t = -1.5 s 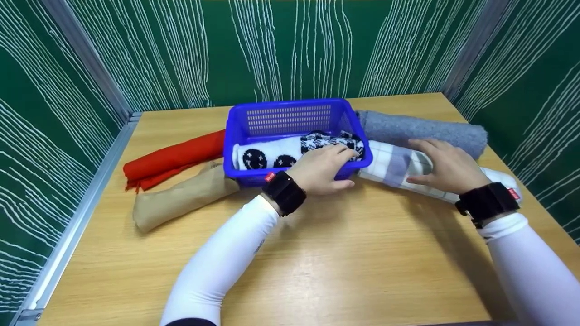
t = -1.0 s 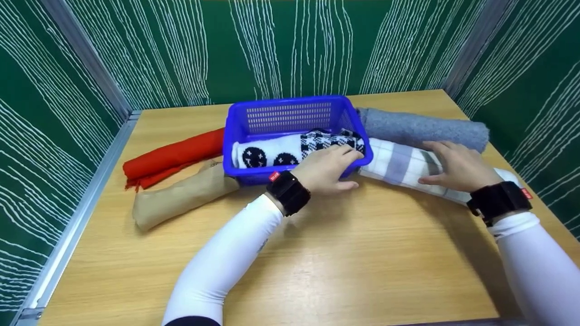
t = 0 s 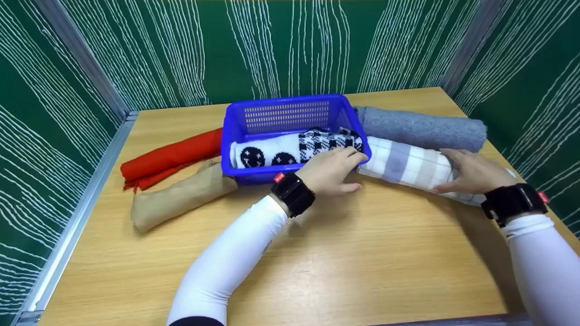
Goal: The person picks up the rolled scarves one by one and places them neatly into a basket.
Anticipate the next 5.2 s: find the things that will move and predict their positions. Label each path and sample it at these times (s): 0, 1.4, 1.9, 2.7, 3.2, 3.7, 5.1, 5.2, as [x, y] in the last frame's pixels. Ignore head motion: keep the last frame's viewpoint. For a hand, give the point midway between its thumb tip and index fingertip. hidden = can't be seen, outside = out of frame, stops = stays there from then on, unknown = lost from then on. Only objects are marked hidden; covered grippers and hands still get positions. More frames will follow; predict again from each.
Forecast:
rolled white and lavender plaid scarf: [430, 170] [429, 171] [429, 174] [429, 178] [429, 178] stops
left hand: [376, 172] [394, 174] [408, 178] [416, 186] [414, 187] [412, 184] stops
right hand: [447, 168] [444, 175] [444, 176] [446, 178] [445, 178] stops

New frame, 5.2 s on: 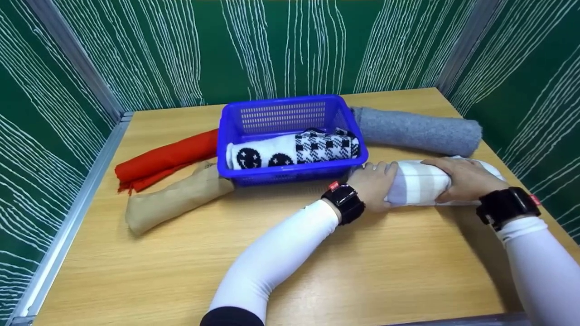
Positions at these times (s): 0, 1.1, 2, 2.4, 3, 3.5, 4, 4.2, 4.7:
rolled white and lavender plaid scarf: [422, 183] [421, 184] [421, 185] [420, 184] [420, 182] [421, 180] [423, 176] [423, 175] [424, 171]
left hand: [405, 183] [397, 184] [396, 185] [395, 186] [393, 185] [393, 184] [396, 180] stops
right hand: [438, 181] [444, 184] [450, 185] [448, 183] [445, 178] [447, 176] [447, 173] [446, 171] [446, 167]

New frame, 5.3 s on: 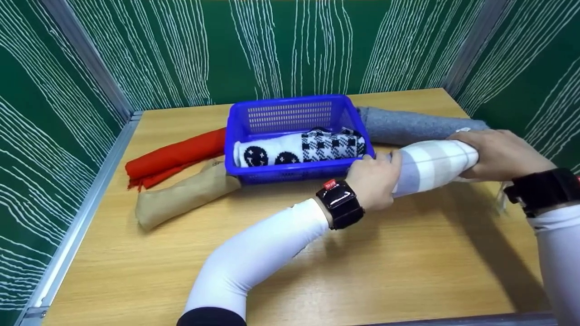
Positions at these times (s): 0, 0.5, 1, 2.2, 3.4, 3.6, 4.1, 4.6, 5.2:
rolled white and lavender plaid scarf: [433, 165] [433, 158] [430, 151] [412, 143] [394, 138] [392, 137] [384, 134] [377, 132] [370, 128]
left hand: [403, 171] [403, 163] [398, 155] [385, 146] [369, 139] [367, 137] [358, 135] [352, 133] [348, 129]
right hand: [457, 161] [461, 155] [459, 149] [452, 144] [435, 139] [434, 137] [426, 134] [418, 133] [414, 127]

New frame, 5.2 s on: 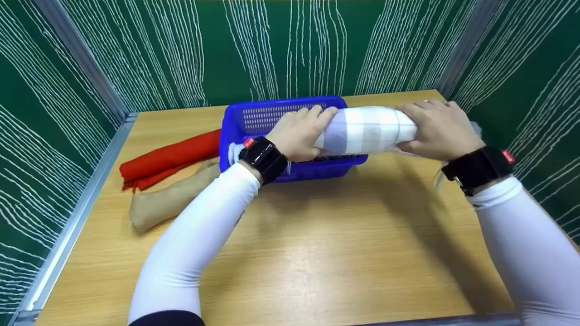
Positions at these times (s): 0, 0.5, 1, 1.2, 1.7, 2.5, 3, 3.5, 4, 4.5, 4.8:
rolled white and lavender plaid scarf: [363, 129] [355, 128] [345, 125] [341, 124] [332, 122] [320, 122] [310, 122] [302, 122] [295, 120] [293, 113] [292, 108]
left hand: [342, 131] [334, 127] [326, 125] [323, 125] [315, 124] [302, 123] [293, 124] [284, 123] [277, 122] [276, 116] [275, 111]
right hand: [406, 129] [398, 127] [390, 124] [387, 124] [378, 121] [365, 119] [356, 118] [348, 120] [342, 119] [339, 111] [338, 105]

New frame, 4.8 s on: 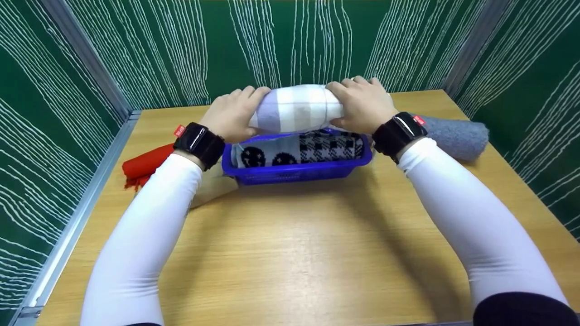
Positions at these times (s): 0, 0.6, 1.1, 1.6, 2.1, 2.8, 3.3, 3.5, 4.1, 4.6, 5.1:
rolled white and lavender plaid scarf: [295, 109] [289, 102] [287, 99] [287, 98] [286, 101] [286, 113] [285, 119] stops
left hand: [278, 111] [272, 105] [270, 101] [271, 100] [270, 104] [270, 115] [271, 122] [269, 123] [266, 120] [266, 123] [265, 132]
right hand: [341, 107] [334, 100] [331, 95] [328, 95] [326, 98] [323, 109] [322, 115] [323, 116] [328, 108] [327, 107] [327, 117]

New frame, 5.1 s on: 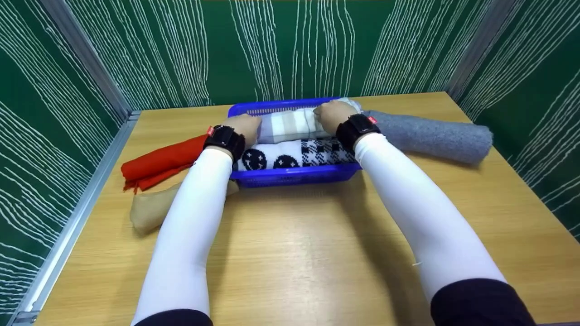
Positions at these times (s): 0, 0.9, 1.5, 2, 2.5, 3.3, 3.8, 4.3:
left hand: [267, 133] [270, 121] [272, 111] [273, 116] [283, 117] [300, 121] [307, 126] [314, 128]
right hand: [330, 119] [326, 107] [328, 105] [322, 106] [327, 108] [347, 109] [361, 111] [373, 111]

